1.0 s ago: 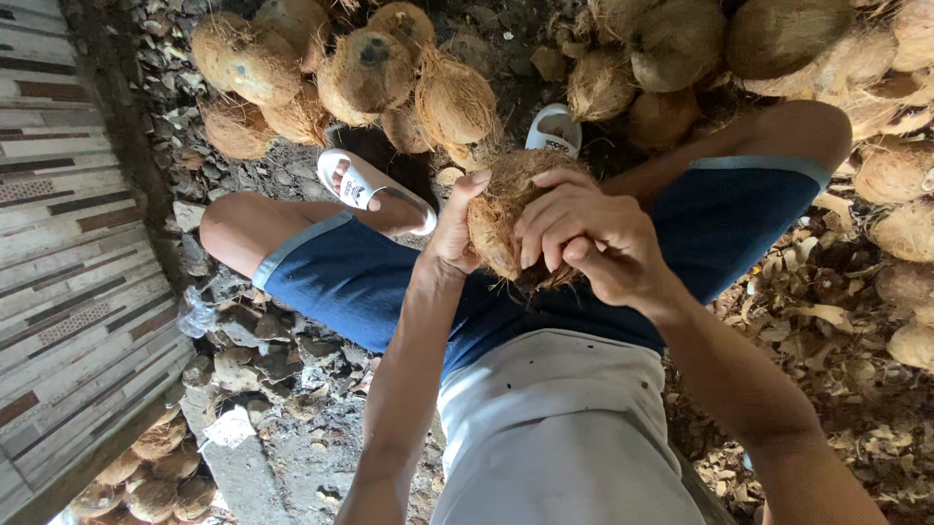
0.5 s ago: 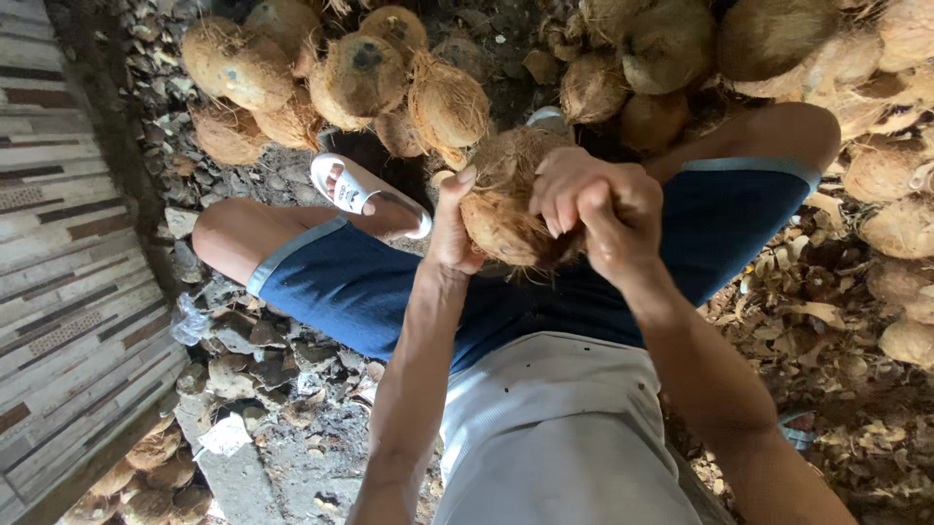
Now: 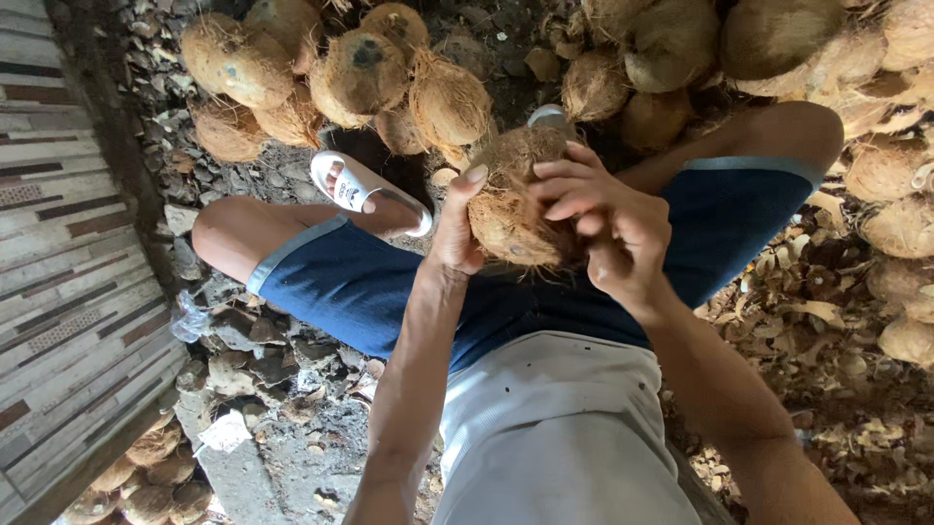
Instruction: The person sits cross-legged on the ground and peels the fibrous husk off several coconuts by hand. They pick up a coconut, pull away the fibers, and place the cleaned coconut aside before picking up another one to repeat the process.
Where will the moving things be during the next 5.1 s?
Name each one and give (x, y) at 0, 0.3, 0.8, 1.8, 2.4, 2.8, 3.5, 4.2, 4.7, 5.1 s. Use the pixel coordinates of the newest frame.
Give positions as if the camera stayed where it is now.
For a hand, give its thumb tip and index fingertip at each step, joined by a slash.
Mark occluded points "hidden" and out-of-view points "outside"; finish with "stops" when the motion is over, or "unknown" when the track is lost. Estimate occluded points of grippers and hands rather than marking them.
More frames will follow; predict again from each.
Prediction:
brown fibrous coconut: (522, 198) (536, 187) (528, 220) (533, 212) (519, 197) (521, 207) (535, 222) (537, 195) (544, 260) (556, 248)
left hand: (491, 157)/(514, 152) (487, 171)/(506, 149) (505, 193)/(506, 167) (498, 217)/(492, 153) (504, 218)/(480, 151) (517, 220)/(492, 158) (525, 227)/(521, 172) (488, 212)/(492, 143) (533, 207)/(563, 212) (537, 179)/(565, 179)
right hand: (583, 236)/(549, 218) (630, 177)/(584, 209) (578, 257)/(553, 242) (590, 218)/(570, 205) (580, 250)/(615, 250) (562, 254)/(625, 263) (561, 268)/(549, 239) (591, 215)/(571, 211) (563, 296)/(539, 268) (622, 190)/(599, 244)

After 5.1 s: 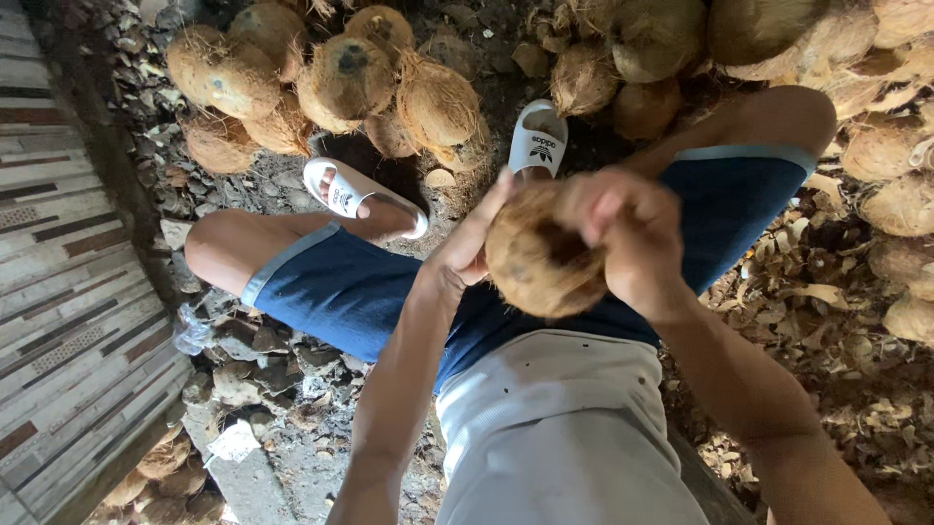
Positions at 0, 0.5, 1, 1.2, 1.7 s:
brown fibrous coconut: (546, 249) (557, 223) (568, 211) (555, 212) (559, 226)
left hand: (523, 181)/(554, 178) (533, 203)/(533, 161) (549, 265)/(530, 139) (555, 247)/(533, 151) (541, 228)/(541, 168)
right hand: (605, 190)/(587, 244) (613, 195)/(592, 147) (662, 137)/(626, 163) (639, 158)/(611, 159) (635, 150)/(601, 196)

